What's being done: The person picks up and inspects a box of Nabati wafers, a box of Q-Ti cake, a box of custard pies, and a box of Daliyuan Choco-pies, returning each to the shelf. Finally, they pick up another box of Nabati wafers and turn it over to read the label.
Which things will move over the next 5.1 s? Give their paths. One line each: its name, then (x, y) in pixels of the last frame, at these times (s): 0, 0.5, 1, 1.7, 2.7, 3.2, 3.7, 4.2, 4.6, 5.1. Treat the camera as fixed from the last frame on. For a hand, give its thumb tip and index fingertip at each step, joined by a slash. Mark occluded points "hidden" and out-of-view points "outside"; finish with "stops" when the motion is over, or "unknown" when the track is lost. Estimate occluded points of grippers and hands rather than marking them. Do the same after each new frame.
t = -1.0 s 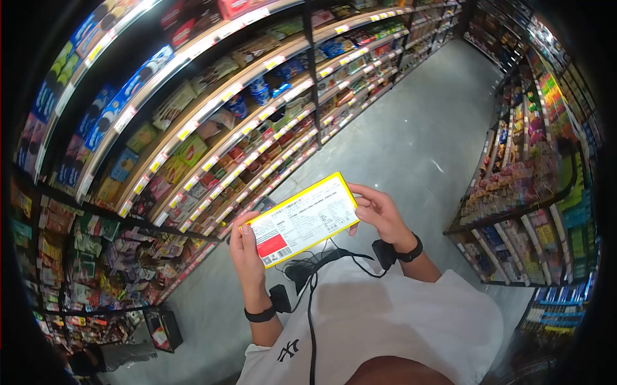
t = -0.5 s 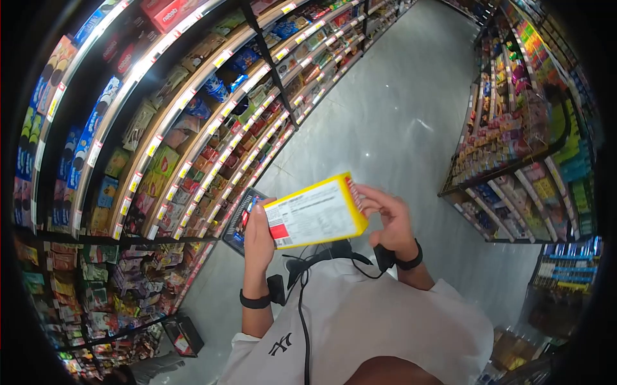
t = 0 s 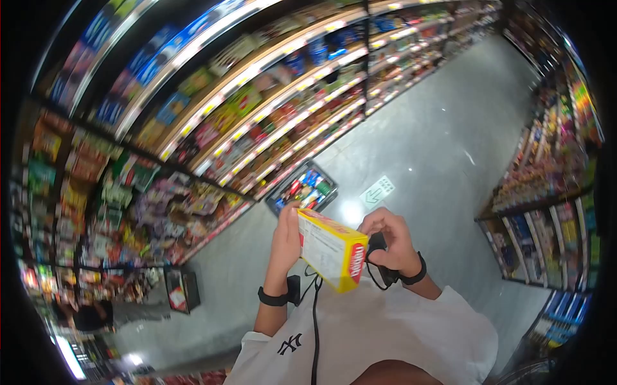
yellow Nabati wafer box: (331, 248) (305, 276) (357, 209) (416, 116) (398, 54) (410, 57) (393, 94) (380, 130) (381, 133) (384, 142)
left hand: (293, 211)/(297, 203) (292, 304)/(269, 242) (336, 219)/(327, 182) (377, 121)/(374, 115) (389, 56)/(387, 40) (401, 61)/(383, 54) (386, 103)/(358, 101) (368, 153)/(337, 148) (372, 163)/(339, 155) (376, 174)/(342, 167)
right hand: (359, 254)/(358, 227) (304, 222)/(294, 230) (386, 159)/(369, 159) (452, 100)/(446, 96) (405, 51)/(399, 42) (415, 54)/(410, 44) (402, 78)/(393, 83) (392, 100)/(381, 102) (399, 107)/(384, 102) (400, 116)/(383, 107)

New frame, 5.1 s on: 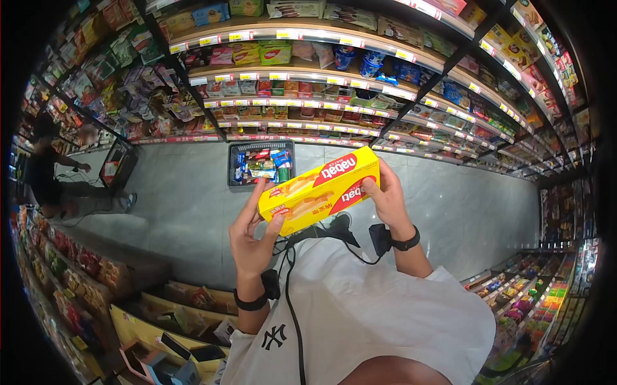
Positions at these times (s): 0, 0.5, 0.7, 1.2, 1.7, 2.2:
yellow Nabati wafer box: (320, 192) (318, 199) (316, 209) (316, 213) stops
left hand: (283, 214)/(261, 181) (280, 230)/(263, 199) (275, 237)/(272, 224) (286, 238)/(248, 196) (295, 246)/(247, 197) (296, 244)/(247, 194)
right hand: (361, 181)/(358, 158) (360, 191)/(357, 152) (365, 207)/(352, 160) (362, 239)/(360, 186) (358, 241)/(356, 212) (357, 243)/(363, 183)

